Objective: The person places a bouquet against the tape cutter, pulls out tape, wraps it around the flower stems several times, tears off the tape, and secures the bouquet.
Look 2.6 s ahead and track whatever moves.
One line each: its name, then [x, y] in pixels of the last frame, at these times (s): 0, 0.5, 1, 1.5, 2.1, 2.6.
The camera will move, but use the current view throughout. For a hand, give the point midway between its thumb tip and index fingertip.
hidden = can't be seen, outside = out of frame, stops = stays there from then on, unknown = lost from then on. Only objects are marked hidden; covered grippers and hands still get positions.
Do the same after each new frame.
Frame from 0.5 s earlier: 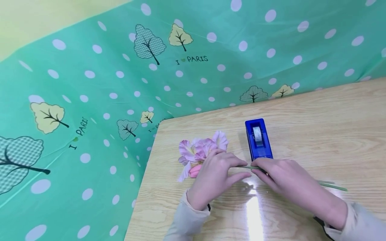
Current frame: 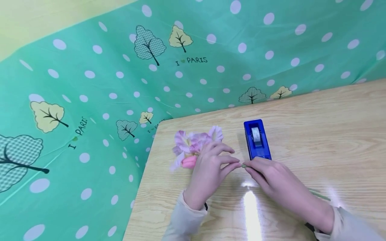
pink artificial flower bouquet: [230, 161] [221, 134] [223, 130] [219, 131] [214, 132] [206, 136]
left hand: [239, 165] [233, 156] [239, 148] [232, 147] [216, 142] [206, 146]
right hand: [244, 170] [238, 154] [237, 152] [232, 158] [224, 166] [225, 173]

